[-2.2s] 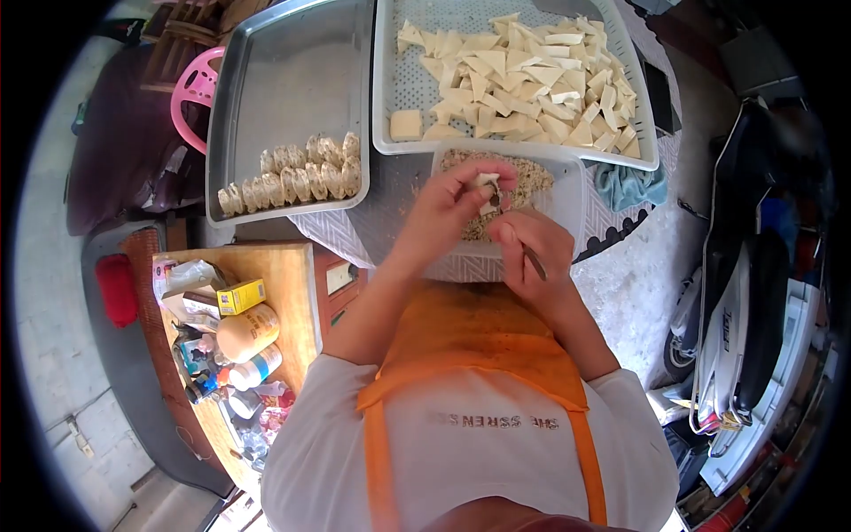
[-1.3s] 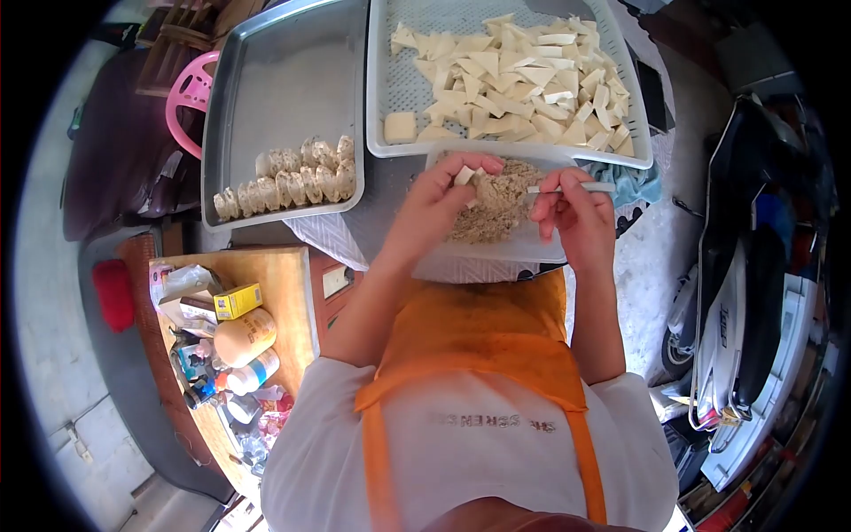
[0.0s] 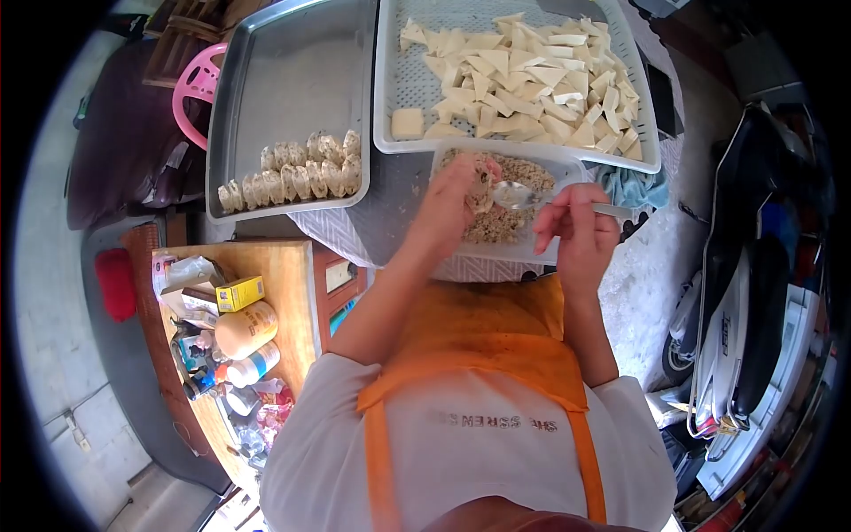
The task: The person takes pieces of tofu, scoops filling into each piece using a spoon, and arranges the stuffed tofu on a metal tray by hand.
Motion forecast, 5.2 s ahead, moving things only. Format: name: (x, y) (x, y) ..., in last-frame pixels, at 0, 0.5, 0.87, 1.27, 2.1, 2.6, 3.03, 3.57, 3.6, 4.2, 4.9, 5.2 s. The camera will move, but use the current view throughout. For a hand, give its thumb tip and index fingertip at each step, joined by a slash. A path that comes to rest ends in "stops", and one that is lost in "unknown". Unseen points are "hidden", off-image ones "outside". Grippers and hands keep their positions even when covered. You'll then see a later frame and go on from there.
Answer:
metal spoon: (558, 202) (531, 192) (538, 192) (573, 193) (565, 196) (565, 195) (568, 196) (575, 215) (575, 215) (588, 201) (570, 205) (575, 205)
triangular tofu piece: (479, 190) (478, 190) (479, 184) (503, 208) hidden hidden hidden (514, 205) (515, 206) (486, 189) (481, 200) (479, 205)
left hand: (465, 156)/(492, 165) (453, 149)/(489, 165) (449, 151)/(488, 163) (491, 163)/(497, 185) (485, 171)/(487, 200) (500, 179)/(510, 200) (486, 173)/(494, 209) (494, 165)/(511, 168) (501, 170)/(514, 169) (495, 176)/(505, 175) (472, 160)/(474, 199) (477, 166)/(494, 192)
right hand: (580, 191)/(559, 202) (551, 181)/(528, 194) (556, 183)/(532, 202) (575, 188)/(554, 207) (560, 189)/(546, 214) (558, 189)/(544, 215) (561, 191)/(545, 218) (575, 199)/(553, 210) (572, 199)/(550, 209) (613, 193)/(591, 198) (585, 194)/(564, 203) (595, 194)/(574, 202)

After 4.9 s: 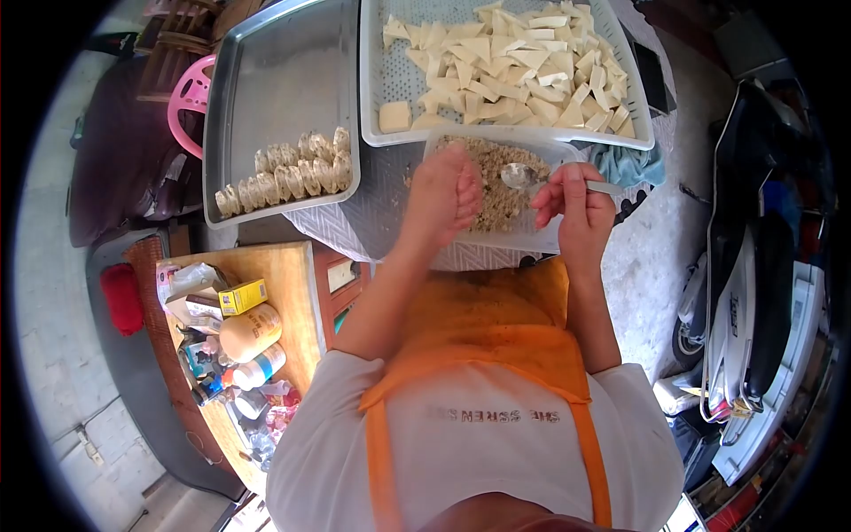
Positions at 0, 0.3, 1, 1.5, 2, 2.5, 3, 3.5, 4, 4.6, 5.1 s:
metal spoon: (558, 181) (563, 180) (538, 188) (556, 189) (541, 195) (543, 195) (546, 195) (549, 196) (568, 180) (515, 210) (536, 155)
triangular tofu piece: (466, 181) (464, 186) (477, 182) (368, 168) (293, 164) (245, 165) stops
triangular tofu piece: (394, 29) (394, 29) (394, 29) (394, 29) (394, 29) (394, 29) (394, 29) (400, 31) (452, 155) (470, 163) (440, 164)
left hand: (456, 144)/(461, 182) (461, 149)/(480, 174) (448, 144)/(495, 163) (476, 155)/(481, 193) (256, 112)/(258, 107) (249, 146)/(253, 152) (348, 36)/(354, 30) (390, 38)/(394, 30) (452, 142)/(465, 121) (467, 162)/(487, 136) (440, 171)/(456, 142)
right hand: (573, 169)/(553, 180) (583, 167)/(562, 178) (542, 175)/(525, 189) (568, 178)/(554, 196) (541, 186)/(534, 200) (542, 185)/(534, 199) (541, 188)/(537, 202) (541, 190)/(538, 196) (577, 174)/(556, 182) (509, 208)/(507, 207) (541, 148)/(528, 164)

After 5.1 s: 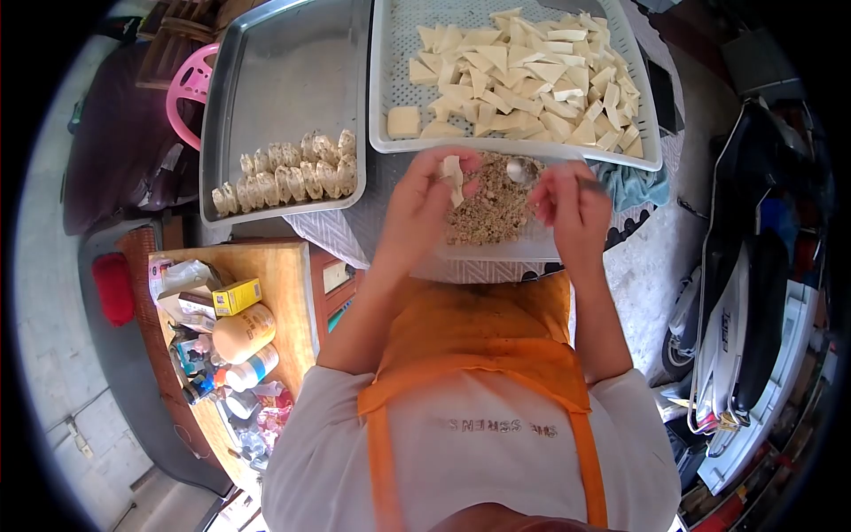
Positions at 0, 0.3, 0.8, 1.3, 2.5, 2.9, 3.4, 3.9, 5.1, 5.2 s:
metal spoon: (552, 177) (493, 182) (562, 196) (521, 201) (559, 192) (592, 195) (524, 211) (538, 189) (550, 199) (550, 199)
triangular tofu piece: (452, 178) (445, 177) (484, 189) (493, 185) (495, 192) (478, 190) (475, 186) (479, 183) (479, 201) (478, 200)
left hand: (453, 187)/(471, 158) (442, 187)/(463, 158) (479, 210)/(513, 176) (498, 196)/(509, 184) (503, 194)/(512, 189) (486, 173)/(501, 177) (446, 147)/(492, 165) (449, 150)/(498, 166) (477, 169)/(478, 208) (480, 166)/(480, 210)
right hand: (558, 170)/(542, 184) (486, 174)/(468, 191) (577, 184)/(551, 191) (502, 199)/(503, 206) (557, 180)/(540, 196) (607, 181)/(583, 202) (517, 203)/(507, 207) (559, 182)/(538, 192) (556, 189)/(541, 201) (555, 191)/(540, 203)

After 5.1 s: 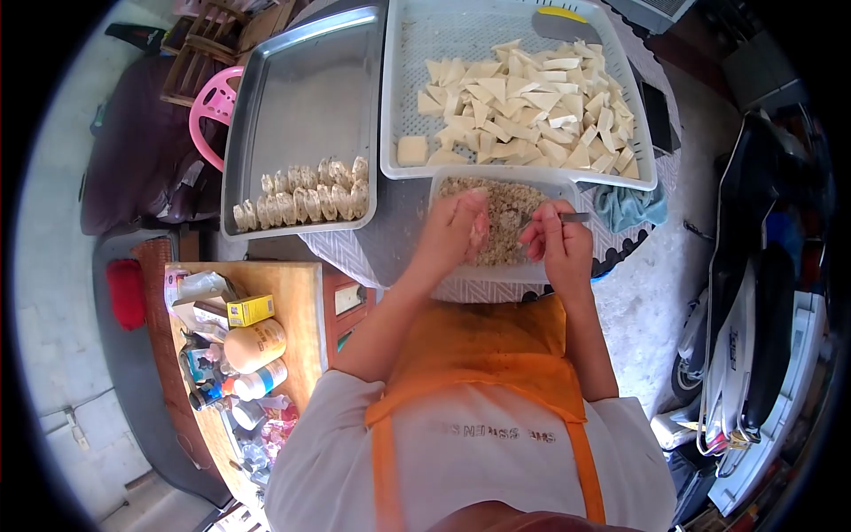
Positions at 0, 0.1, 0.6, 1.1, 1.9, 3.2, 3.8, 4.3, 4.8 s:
metal spoon: (543, 218) (543, 219) (545, 222) (556, 221) (563, 223) (552, 227) (545, 227) stops
triangular tofu piece: (477, 221) (475, 219) (483, 220) (490, 217) (501, 212) (485, 237) (321, 187) (255, 171) (300, 142)
left hand: (475, 191)/(476, 227) (476, 189)/(477, 229) (479, 191)/(510, 202) (490, 203)/(495, 225) (508, 203)/(511, 194) (492, 202)/(506, 221) (262, 137)/(261, 129) (260, 177)/(258, 162) (286, 149)/(296, 115)

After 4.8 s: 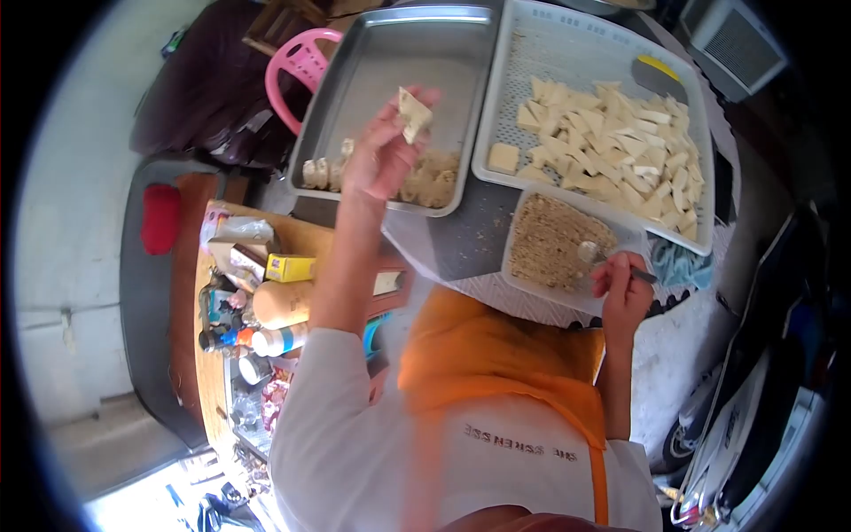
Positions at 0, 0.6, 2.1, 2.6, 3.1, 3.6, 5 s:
triangular tofu piece: (414, 116) (579, 218) hidden (565, 243) (570, 237) hidden hidden
left hand: (400, 119)/(415, 89) (575, 203)/(580, 195) (573, 211)/(575, 238) (571, 212)/(570, 245) (573, 211)/(584, 233) (577, 225)/(566, 241) (353, 119)/(352, 118)

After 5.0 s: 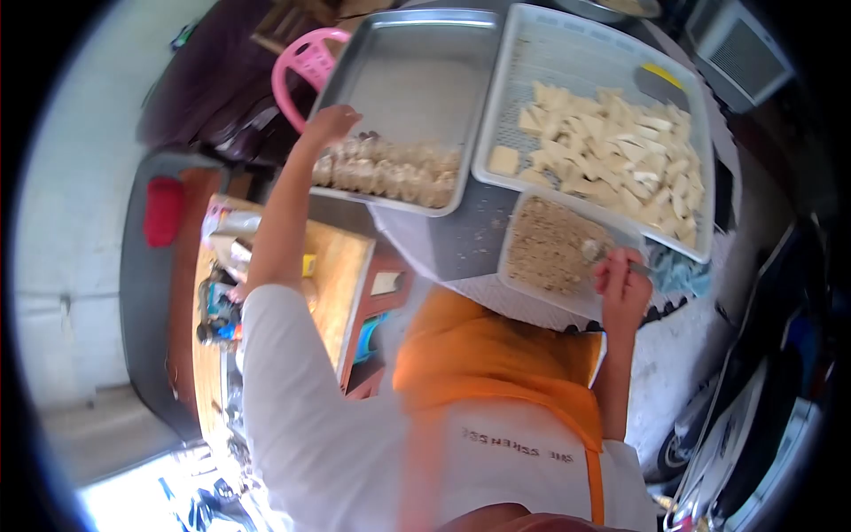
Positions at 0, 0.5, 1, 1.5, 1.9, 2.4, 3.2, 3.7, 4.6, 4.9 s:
metal spoon: (617, 259) (617, 260) (618, 257) (636, 289) (599, 292) (588, 270) (594, 250) (627, 261) (573, 258) (616, 264)
triangular tofu piece: (529, 120) (537, 116) (520, 136) (560, 223) (562, 232) (561, 246) (543, 222) (567, 238) (560, 232) (558, 233)
left hand: (357, 118)/(357, 117) (527, 125)/(532, 118) (534, 127)/(540, 131) (563, 222)/(576, 204) (562, 233)/(585, 211) (559, 241)/(585, 230) (538, 221)/(564, 209) (563, 236)/(588, 225) (568, 223)/(577, 225) (568, 226)/(577, 230)
right hand: (618, 255)/(602, 273) (619, 254)/(604, 276) (623, 251)/(606, 268) (646, 286)/(629, 282) (593, 285)/(591, 286) (580, 270)/(575, 271) (596, 239)/(574, 250) (618, 245)/(603, 256) (570, 252)/(557, 270) (638, 248)/(616, 264)

